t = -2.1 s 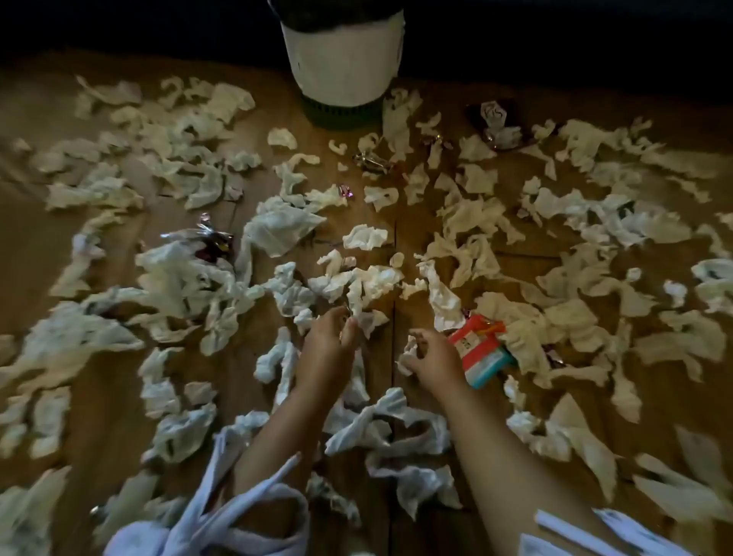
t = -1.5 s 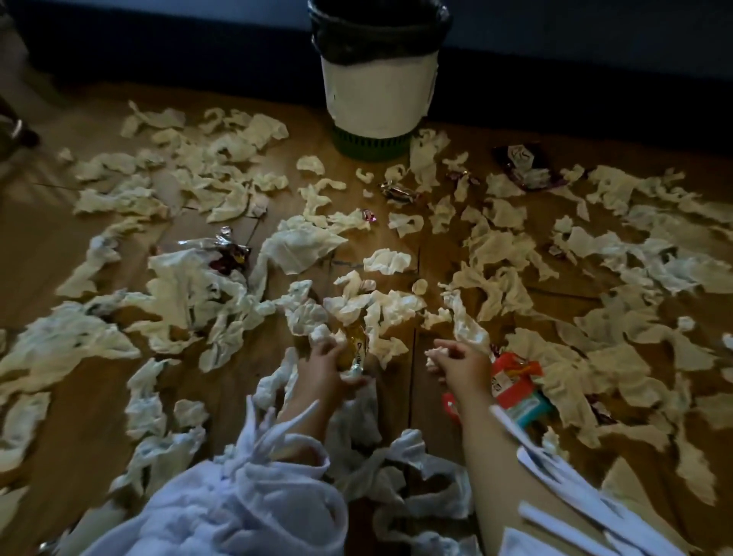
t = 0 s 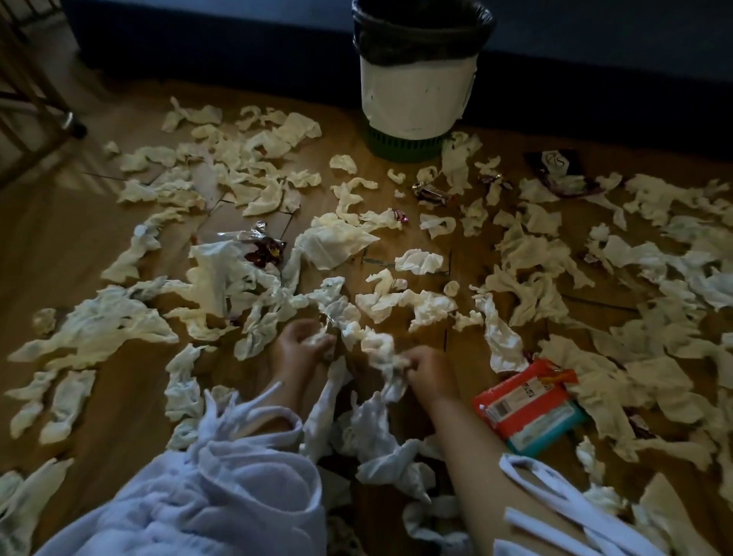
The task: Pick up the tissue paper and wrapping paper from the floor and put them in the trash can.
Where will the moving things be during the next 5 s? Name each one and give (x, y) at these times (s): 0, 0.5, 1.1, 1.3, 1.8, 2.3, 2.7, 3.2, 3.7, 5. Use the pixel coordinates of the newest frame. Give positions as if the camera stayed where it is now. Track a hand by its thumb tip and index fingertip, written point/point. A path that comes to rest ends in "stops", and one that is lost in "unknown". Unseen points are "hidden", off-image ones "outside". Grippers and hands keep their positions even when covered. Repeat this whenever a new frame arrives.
bunch of white tissues with foil wrapper: (330, 327) (357, 316) (359, 307) (367, 317) (384, 329) (402, 330) (387, 215) hidden outside outside
bunch of crumpled white tissues: (387, 361) (420, 304) (414, 347) (416, 355) (429, 337) (438, 337) (501, 237) hidden outside outside
left hand: (334, 339)/(317, 325) (357, 313)/(332, 302) (367, 322)/(355, 298) (364, 315)/(359, 312) (379, 330)/(381, 304) (398, 307)/(384, 324) (362, 166)/(363, 219) unknown
right hand: (403, 362)/(396, 359) (418, 302)/(432, 289) (399, 343)/(399, 330) (419, 326)/(422, 338) (421, 326)/(428, 319) (444, 309)/(441, 330) (519, 189)/(504, 210) unknown

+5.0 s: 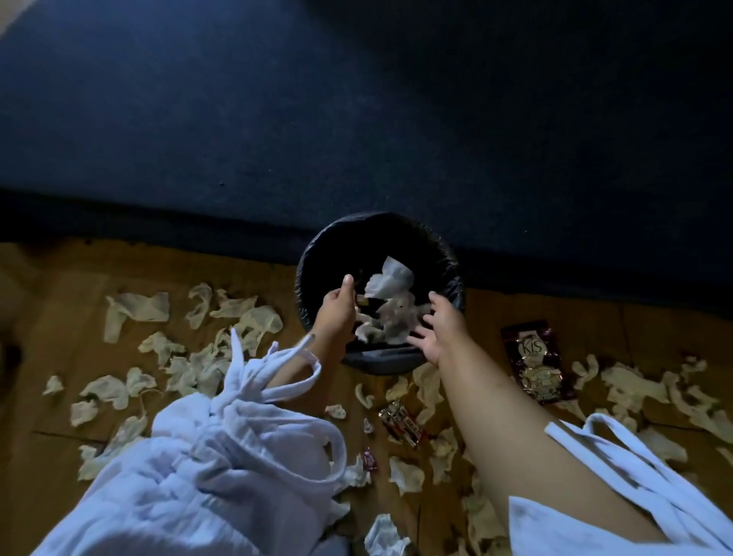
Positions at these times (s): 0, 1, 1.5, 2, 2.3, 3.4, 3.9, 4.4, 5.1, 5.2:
left hand: (347, 274)/(356, 290) outside unknown
right hand: (428, 298)/(426, 303) outside unknown

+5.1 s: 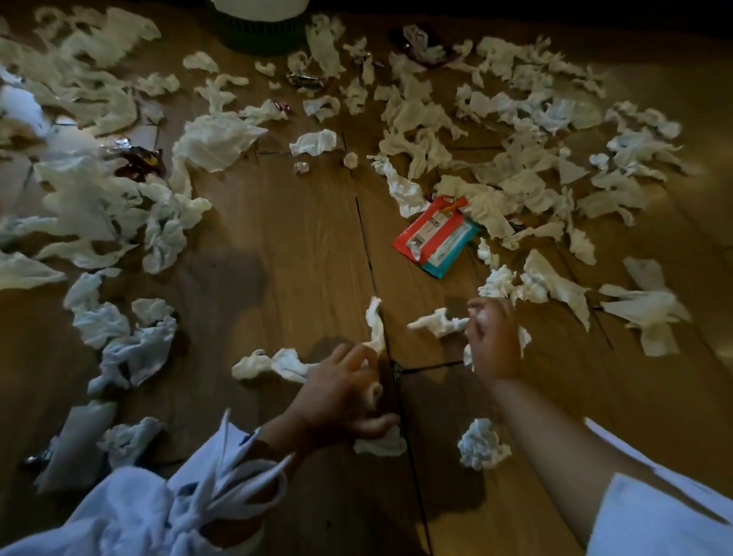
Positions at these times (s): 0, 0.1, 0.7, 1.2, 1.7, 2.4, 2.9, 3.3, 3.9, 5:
bunch of twisted white tissue strips: (369, 367) (372, 380) (359, 339) (360, 364) (266, 365) (351, 362) (285, 318) (257, 267) hidden outside
wad of white tissue scraps: (472, 344) (487, 345) (433, 331) (412, 335) (418, 328) (464, 440) (377, 313) (451, 231) hidden outside
left hand: (396, 421)/(385, 388) (395, 457)/(383, 418) (367, 355)/(356, 305) (374, 370)/(379, 340) (281, 365)/(268, 351) (379, 351)/(371, 358) (311, 303)/(306, 314) (297, 245)/(294, 265) unknown
right hand: (470, 315)/(466, 306) (488, 319)/(485, 313) (433, 327)/(429, 304) (408, 352)/(404, 328) (409, 328)/(411, 331) (437, 455)/(434, 422) (361, 310)/(370, 322) (426, 204)/(430, 231) unknown

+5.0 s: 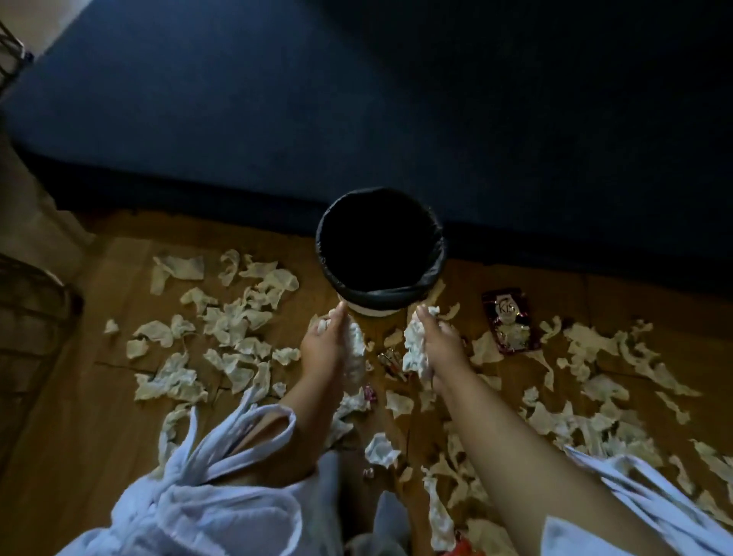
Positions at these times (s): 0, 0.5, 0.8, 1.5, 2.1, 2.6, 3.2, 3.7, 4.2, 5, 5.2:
bunch of twisted white tissue strips: (349, 344) (343, 282) (353, 276) hidden hidden hidden hidden hidden hidden hidden hidden
wad of white tissue scraps: (417, 344) (389, 256) hidden hidden hidden hidden hidden hidden hidden hidden hidden
left hand: (345, 302)/(348, 315) (339, 258)/(343, 267) (348, 253)/(351, 263) (384, 258)/(373, 260) (353, 476)/(346, 464) outside outside outside outside outside outside
right hand: (416, 309)/(423, 319) (408, 234)/(400, 245) (414, 247)/(412, 252) (419, 275)/(415, 274) (405, 460)/(398, 456) outside outside outside outside outside outside

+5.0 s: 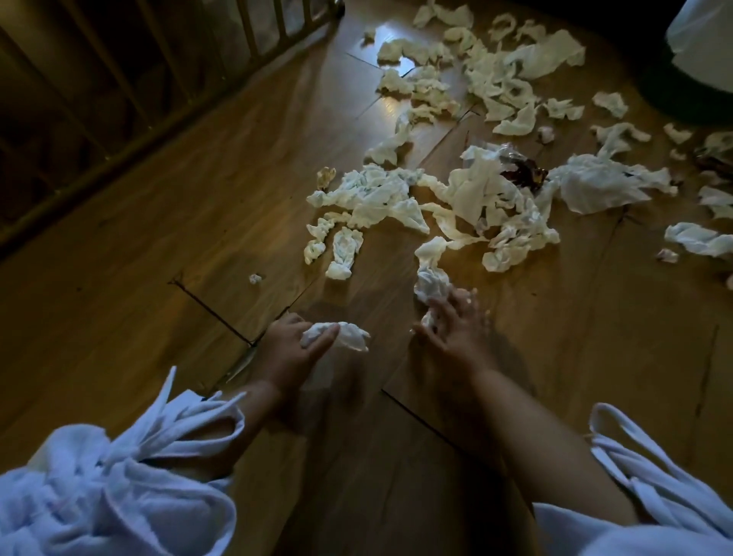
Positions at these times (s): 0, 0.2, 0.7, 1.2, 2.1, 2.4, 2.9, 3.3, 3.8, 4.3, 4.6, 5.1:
large crumpled white tissue bunch: (332, 337) (314, 347) (285, 294) (329, 252) (293, 282) (223, 312) (236, 300) (256, 314) (323, 269) (330, 300) (383, 278) hidden
crumpled white tissue wad with small wrapper: (433, 292) (412, 325) (401, 308) (409, 344) (400, 345) (308, 353) hidden hidden hidden hidden (510, 329) hidden
left hand: (333, 325)/(328, 337) (314, 329)/(311, 341) (281, 273)/(257, 271) (324, 239)/(316, 241) (306, 267)/(296, 276) (223, 284)/(220, 299) (248, 273)/(240, 296) (273, 305)/(259, 310) (322, 274)/(317, 259) (349, 279)/(346, 290) (411, 255)/(403, 272) unknown
right hand: (416, 321)/(426, 294) (421, 363)/(423, 344) (399, 300)/(401, 282) (401, 340)/(409, 330) (396, 330)/(398, 318) (285, 349)/(297, 346) (356, 333)/(366, 335) (372, 337)/(379, 326) (371, 337)/(379, 321) (383, 337)/(401, 346) (506, 291)/(501, 327) unknown

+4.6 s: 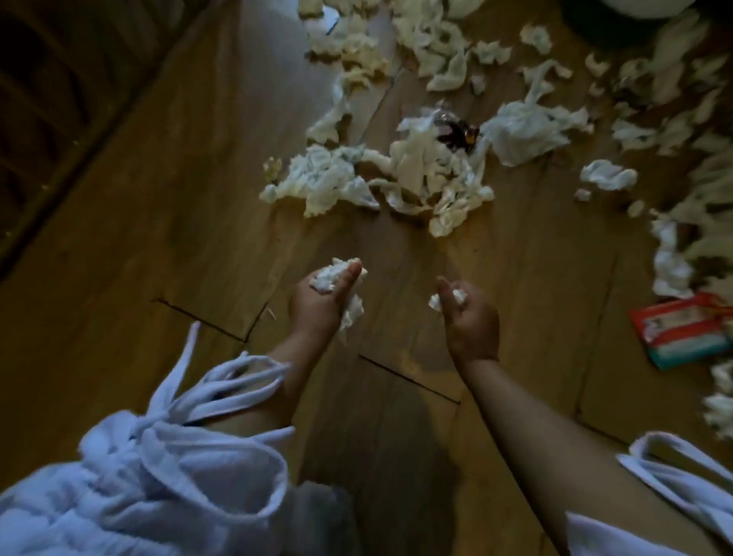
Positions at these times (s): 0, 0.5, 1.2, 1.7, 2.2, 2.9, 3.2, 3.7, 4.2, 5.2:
large crumpled white tissue bunch: (340, 284) outside hidden outside outside outside hidden hidden hidden hidden
crumpled white tissue wad with small wrapper: (447, 300) outside outside outside outside hidden hidden hidden hidden hidden
left hand: (359, 263)/(356, 272) outside unknown
right hand: (437, 277)/(439, 302) outside outside outside outside outside outside outside outside (464, 136)/(475, 122)

